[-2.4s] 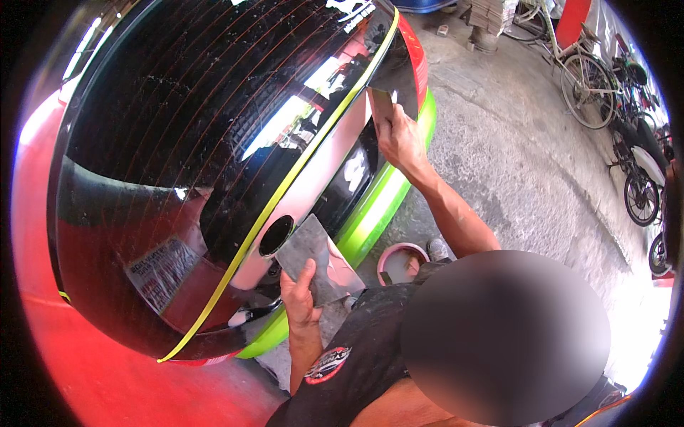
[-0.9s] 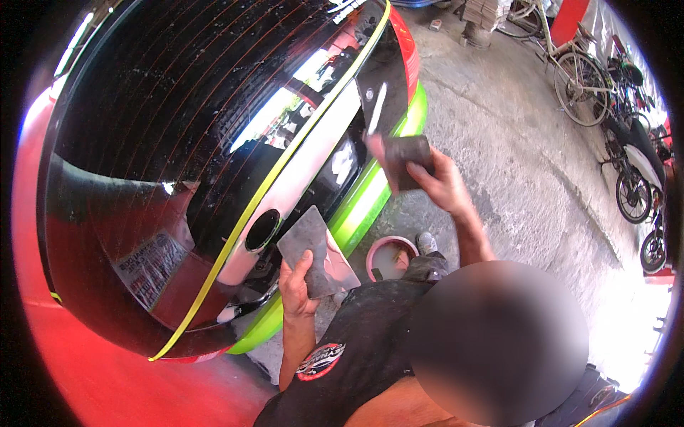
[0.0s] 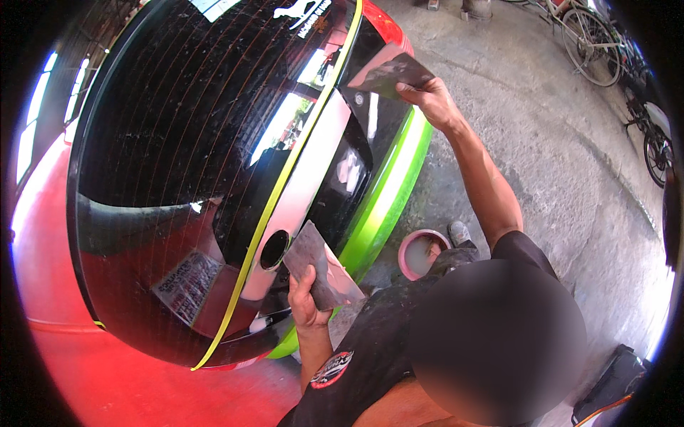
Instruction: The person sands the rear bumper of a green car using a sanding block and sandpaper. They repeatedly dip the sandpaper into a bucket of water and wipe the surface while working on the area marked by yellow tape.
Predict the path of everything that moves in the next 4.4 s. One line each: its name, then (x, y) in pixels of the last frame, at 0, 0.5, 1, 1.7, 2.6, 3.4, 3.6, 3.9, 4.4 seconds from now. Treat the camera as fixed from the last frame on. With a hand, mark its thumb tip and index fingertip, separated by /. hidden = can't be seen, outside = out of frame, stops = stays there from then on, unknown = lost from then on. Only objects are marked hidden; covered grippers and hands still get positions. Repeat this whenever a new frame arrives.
large metal putty spreader: (322, 267) (319, 269) (318, 270) (321, 270) (330, 276) (324, 289) (324, 290) (320, 295) (314, 306)
thin metal putty spreader: (390, 73) (379, 75) (378, 78) (401, 96) (404, 203) (373, 116) (365, 135) (346, 168) (322, 217)
left hand: (311, 269)/(308, 251) (309, 271)/(304, 254) (307, 270)/(303, 255) (311, 272)/(308, 255) (322, 275)/(320, 254) (315, 291)/(311, 270) (313, 292)/(310, 272) (311, 297)/(306, 276) (305, 308)/(300, 288)
right hand: (399, 85)/(392, 78) (386, 87)/(380, 79) (387, 91)/(381, 86) (410, 112)/(403, 104) (415, 206)/(406, 187) (371, 108)/(379, 85) (363, 126)/(368, 100) (342, 161)/(347, 131) (319, 210)/(320, 180)

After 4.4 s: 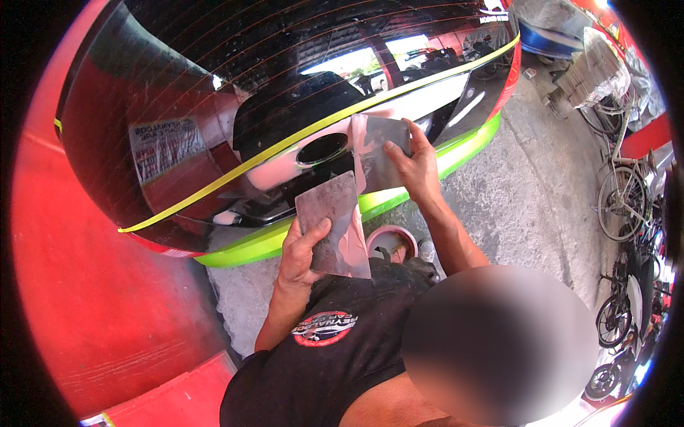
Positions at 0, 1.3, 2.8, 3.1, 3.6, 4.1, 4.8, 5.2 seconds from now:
large metal putty spreader: (333, 225) (358, 213) (290, 223) (326, 265) (355, 277) (337, 271) (340, 274) (334, 264)
thin metal putty spreader: (382, 153) (468, 250) (335, 270) (413, 275) (409, 292) (442, 281) (407, 292) (365, 305)
left hand: (326, 222)/(328, 200) (357, 206)/(361, 188) (289, 220)/(302, 198) (329, 256)/(347, 237) (355, 272)/(362, 250) (330, 263)/(336, 243) (338, 271)/(344, 253) (340, 274)/(334, 256)
right hand: (388, 145)/(402, 123) (471, 249)/(474, 248) (333, 291)/(316, 271) (424, 275)/(442, 239) (414, 277)/(432, 238) (448, 278)/(456, 267) (419, 309)/(405, 287) (375, 317)/(354, 296)

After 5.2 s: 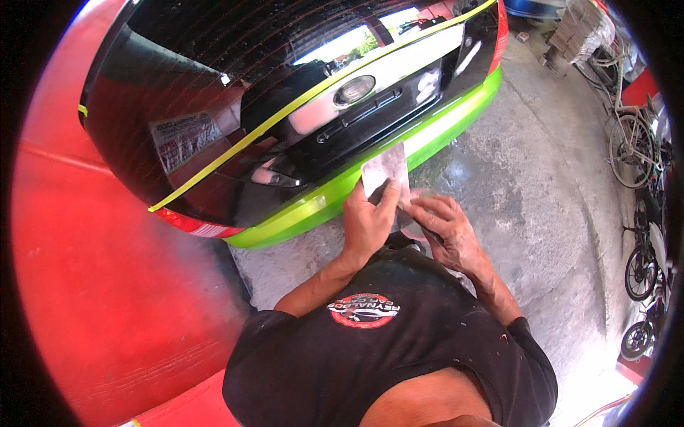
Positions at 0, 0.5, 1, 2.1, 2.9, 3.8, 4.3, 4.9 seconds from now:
large metal putty spreader: (385, 177) (376, 194) (300, 161) (287, 197) (257, 171) (281, 190) (266, 181) (194, 135)
thin metal putty spreader: (419, 219) (418, 221) (376, 167) (344, 226) (339, 194) (307, 208) (341, 195) (346, 197)
left hand: (393, 183)/(383, 172) (369, 179)/(368, 164) (297, 163)/(291, 143) (283, 199)/(293, 173) (245, 164)/(254, 149) (271, 182)/(276, 169) (263, 178)/(266, 165) (187, 141)/(186, 125)
right hand: (428, 234)/(408, 207) (422, 243)/(405, 213) (382, 220)/(345, 185) (325, 194)/(384, 166) (337, 214)/(345, 216) (315, 231)/(293, 210) (348, 220)/(320, 199) (345, 209)/(326, 182)

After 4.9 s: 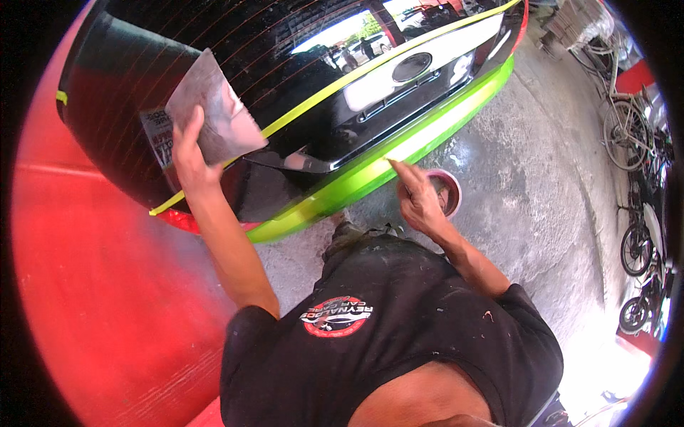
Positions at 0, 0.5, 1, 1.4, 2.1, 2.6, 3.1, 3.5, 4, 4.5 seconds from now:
large metal putty spreader: (215, 111) (212, 131) (217, 132) (220, 133) (221, 133) (225, 135) (226, 136) (224, 136) stops
thin metal putty spreader: (404, 181) (384, 95) (387, 100) (384, 93) (391, 116) (381, 92) (383, 99) (383, 91) (379, 100) (383, 117)
left hand: (206, 119)/(202, 100) (194, 128)/(199, 105) (199, 131)/(201, 107) (202, 130)/(205, 104) (205, 129)/(210, 102) (208, 133)/(211, 104) stops
right hand: (401, 194)/(384, 165) (382, 124)/(355, 105) (387, 132)/(361, 109) (382, 120)/(353, 99) (389, 144)/(363, 126) (377, 119)/(349, 99) (382, 129)/(353, 110) (379, 122)/(352, 99) (378, 131)/(347, 113) (383, 146)/(357, 130)

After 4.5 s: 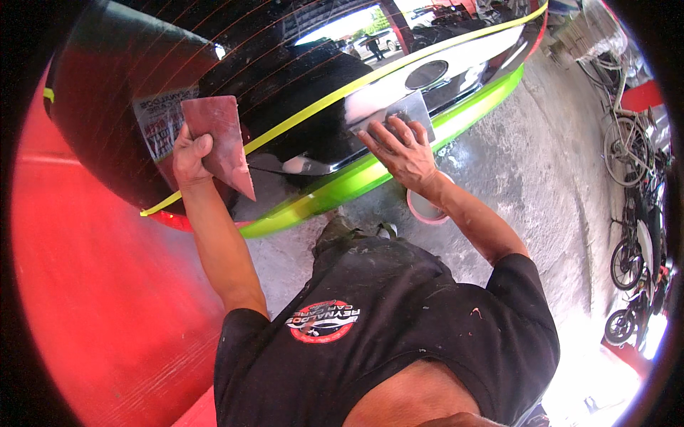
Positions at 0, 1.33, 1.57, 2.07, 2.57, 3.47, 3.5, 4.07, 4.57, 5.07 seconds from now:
large metal putty spreader: (218, 142) (212, 149) (213, 148) (214, 147) (212, 146) (215, 146) (215, 148) (209, 149) (212, 148) (210, 154)
thin metal putty spreader: (392, 124) (404, 129) (419, 100) (414, 91) (410, 115) (418, 89) (418, 89) (415, 124) (432, 84) (429, 84)
left hand: (202, 140)/(210, 105) (196, 153)/(203, 112) (195, 150)/(206, 110) (197, 146)/(204, 109) (198, 143)/(199, 112) (201, 145)/(203, 112) (200, 146)/(203, 111) (193, 144)/(199, 104) (197, 147)/(205, 108) (196, 152)/(202, 111)
right hand: (389, 154)/(364, 135) (393, 161)/(372, 138) (403, 133)/(381, 110) (397, 119)/(375, 95) (395, 143)/(373, 125) (399, 118)/(377, 92) (398, 118)/(376, 92) (397, 150)/(382, 126) (418, 109)/(403, 84) (416, 105)/(401, 80)

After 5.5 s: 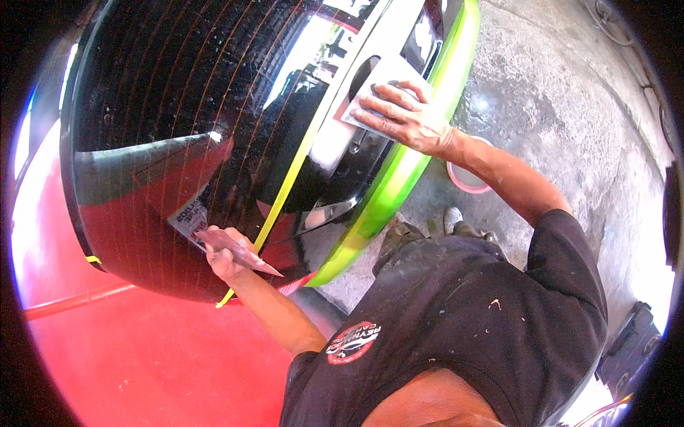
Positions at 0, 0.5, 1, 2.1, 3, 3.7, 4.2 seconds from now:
thin metal putty spreader: (385, 96) (371, 95) (389, 116) (392, 109) (381, 94) (404, 113) (397, 99)
right hand: (391, 127)/(358, 115) (378, 128)/(342, 116) (390, 147)/(360, 136) (390, 139)/(362, 125) (381, 121)/(349, 105) (401, 142)/(379, 128) (395, 128)/(370, 116)

